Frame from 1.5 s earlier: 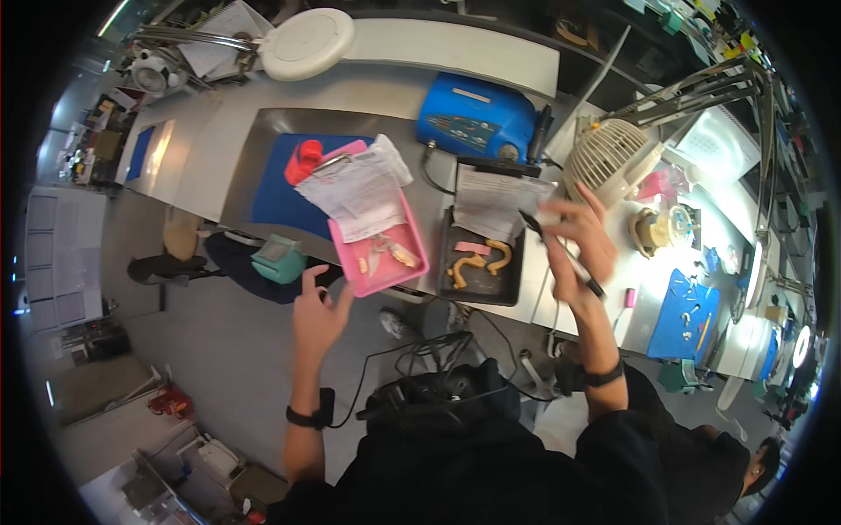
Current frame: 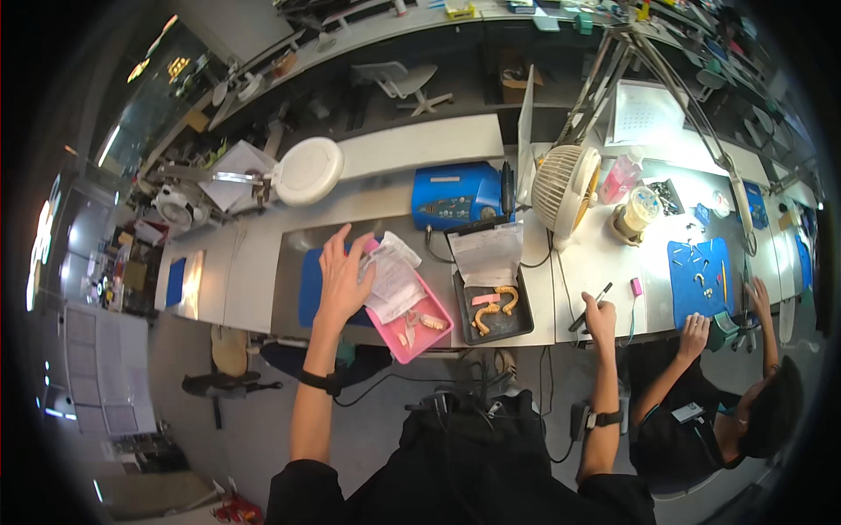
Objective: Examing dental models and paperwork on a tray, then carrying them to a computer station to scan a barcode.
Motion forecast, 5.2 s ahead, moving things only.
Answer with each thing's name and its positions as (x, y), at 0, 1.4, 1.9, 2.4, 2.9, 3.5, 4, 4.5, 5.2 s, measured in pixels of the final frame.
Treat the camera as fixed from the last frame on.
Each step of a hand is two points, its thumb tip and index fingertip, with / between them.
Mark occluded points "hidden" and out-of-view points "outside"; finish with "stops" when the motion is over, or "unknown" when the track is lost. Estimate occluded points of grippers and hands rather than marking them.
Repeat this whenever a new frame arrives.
black marker pen: (590, 307) (581, 285) stops
pink tray with clipped paperwork and dental models: (403, 304) (394, 305) (385, 322) (431, 345) (467, 341) (486, 328) (480, 321) (483, 315) (471, 321)
left hand: (372, 271)/(370, 239) (355, 334)/(353, 321) (380, 337)/(378, 319) (408, 364)/(405, 328) (432, 367)/(424, 328) (444, 357)/(444, 318) (446, 345)/(450, 310) (447, 342)/(448, 300) (440, 348)/(435, 306)
right hand: (583, 294)/(585, 312) (424, 320)/(449, 307) (459, 321)/(464, 311) (453, 250)/(459, 242) (485, 229)/(486, 229) (516, 235)/(515, 222) (529, 250)/(525, 232) (513, 253)/(511, 214) (532, 285)/(539, 243)

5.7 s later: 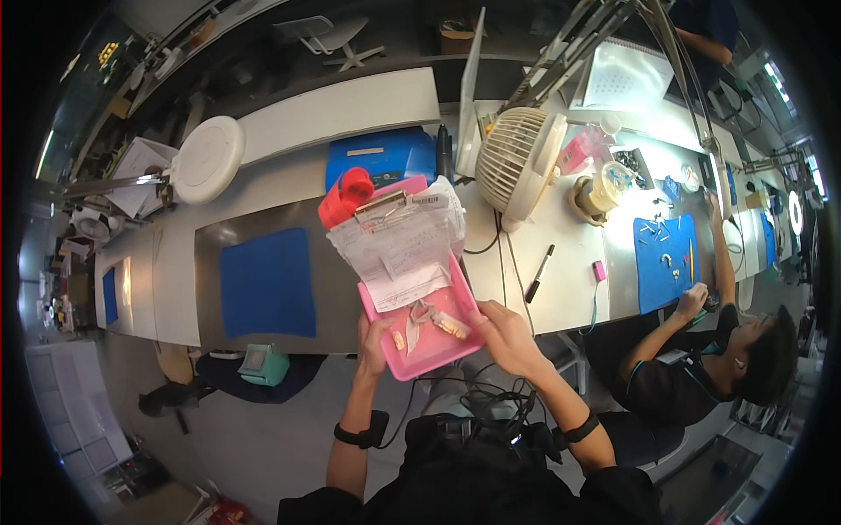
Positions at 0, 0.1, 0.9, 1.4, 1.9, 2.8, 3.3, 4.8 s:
pink tray with clipped paperwork and dental models: (414, 297) (421, 291) (433, 328) (387, 364) (410, 295) (410, 302) (418, 309) (477, 475)
left hand: (387, 319)/(390, 294) (393, 310)/(384, 286) (420, 347)/(431, 326) (359, 273)/(351, 241) (394, 288)/(396, 259) (439, 290)/(425, 254) (432, 314)/(427, 259) (522, 487)/(554, 485)
right hand: (477, 320)/(476, 313) (472, 319)/(479, 306) (497, 363)/(502, 361) (452, 380)/(466, 371) (437, 320)/(460, 318) (460, 319)/(464, 318) (468, 335)/(471, 333) (499, 507)/(498, 504)

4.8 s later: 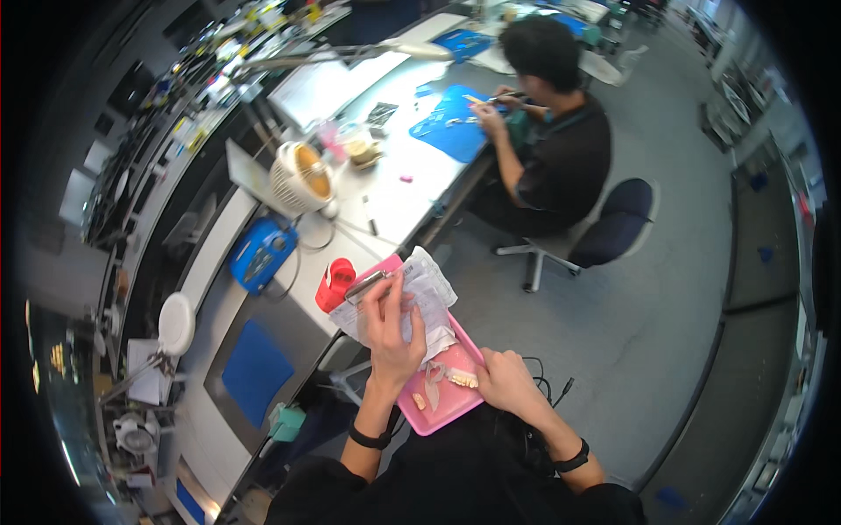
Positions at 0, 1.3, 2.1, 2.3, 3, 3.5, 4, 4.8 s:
pink tray with clipped paperwork and dental models: (423, 352) (763, 213) (733, 127) (722, 107) (704, 73) (699, 59) (688, 51) (633, 6)
black tray with paperwork and dental models: hidden hidden hidden hidden hidden hidden (681, 50) (631, 8)
left hand: (411, 308)/(403, 275) (775, 202)/(785, 178) (737, 116)/(739, 101) (726, 98)/(728, 85) (707, 59)/(707, 54) (671, 47)/(670, 46) (655, 39)/(651, 39) (622, 8)/(618, 9)
right hand: (481, 366)/(486, 367) (776, 247)/(773, 253) (747, 141)/(746, 145) (735, 121)/(735, 124) (714, 82)/(713, 84) (706, 64)/(706, 66) (693, 54)/(694, 56) (639, 8)/(638, 9)

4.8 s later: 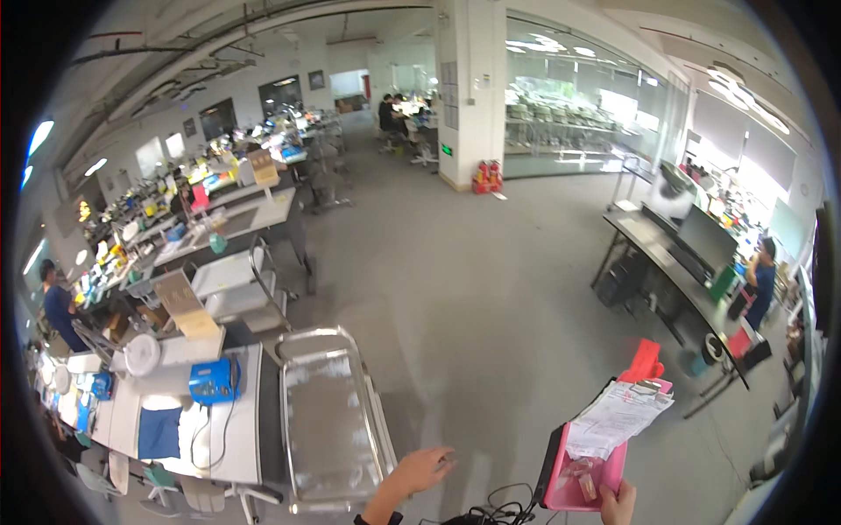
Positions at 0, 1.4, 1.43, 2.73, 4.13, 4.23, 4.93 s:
pink tray with clipped paperwork and dental models: (595, 449) (437, 168) (433, 166) (360, 131) (347, 117) (346, 116) (351, 109)
black tray with paperwork and dental models: (551, 466) (423, 163) (419, 162) hidden hidden hidden hidden
left hand: (454, 465)/(450, 453) (429, 172)/(423, 173) (424, 172)/(418, 174) (357, 131)/(357, 132) (347, 117)/(347, 117) (346, 115)/(346, 115) (349, 109)/(350, 109)
right hand: (609, 481)/(607, 474) (450, 167)/(452, 169) (445, 164)/(446, 166) (398, 139)/(400, 140) (372, 136)/(372, 138) (368, 134)/(368, 136) (367, 125)/(367, 126)

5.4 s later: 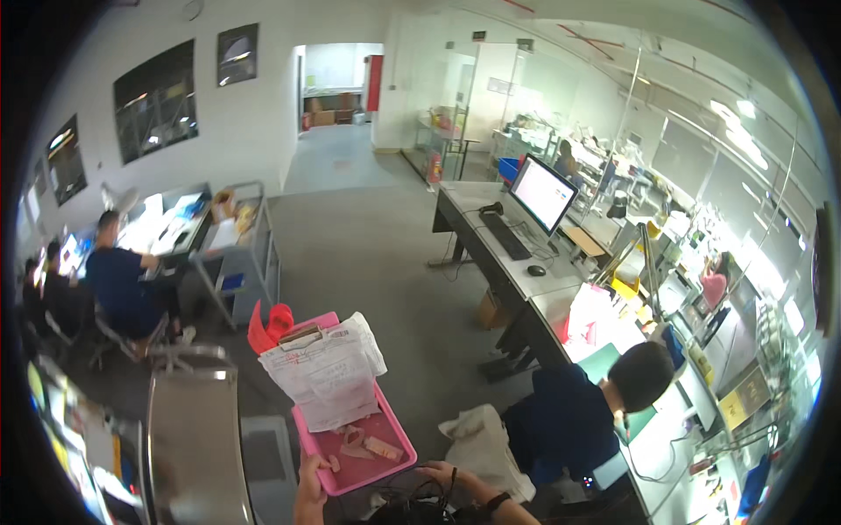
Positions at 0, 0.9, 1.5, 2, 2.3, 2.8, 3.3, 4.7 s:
pink tray with clipped paperwork and dental models: (344, 420) (402, 202) (466, 201) (473, 204) (478, 193) stops
left hand: (321, 463)/(320, 444) (387, 214)/(389, 212) (453, 201)/(455, 202) (464, 199)/(466, 200) (472, 193)/(475, 190) (487, 198)/(495, 184) unknown
right hand: (422, 475)/(418, 468) (491, 261)/(498, 263) (506, 279)/(512, 285) (538, 289)/(551, 287) (537, 287)/(546, 285) (538, 286)/(549, 283) (538, 288)/(548, 286) (507, 252)/(518, 253)

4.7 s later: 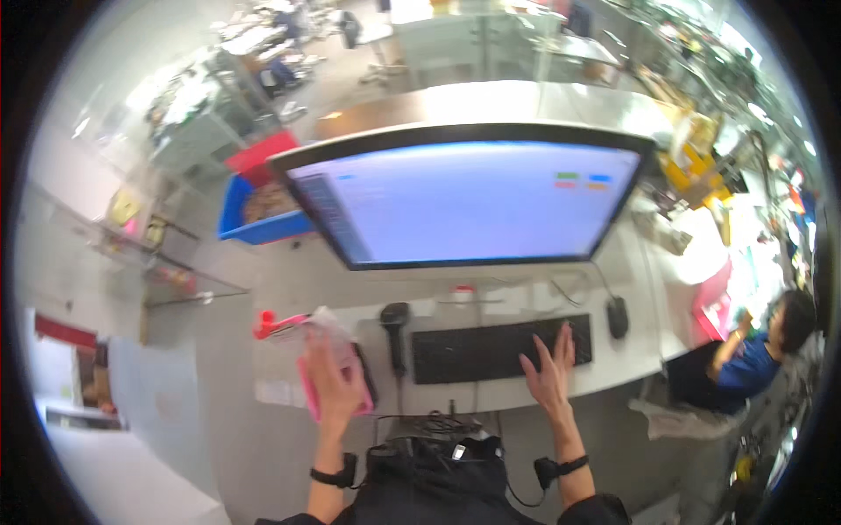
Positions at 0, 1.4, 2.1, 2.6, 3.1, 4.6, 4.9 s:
black handheld barcode scanner: (396, 331) (396, 331) (396, 331) (396, 320) (356, 368) (393, 359) (368, 353)
left hand: (349, 364)/(321, 333) (329, 367)/(312, 334) (339, 376)/(328, 342) (346, 375)/(337, 343) (345, 372)/(334, 342) (290, 332)/(281, 313) (301, 343)/(289, 347)
right hand: (524, 360)/(538, 336) (559, 357)/(574, 342) (396, 354)/(414, 342) (381, 339)/(386, 333) (347, 390)/(343, 393) (379, 382)/(375, 384) (368, 379)/(365, 377)

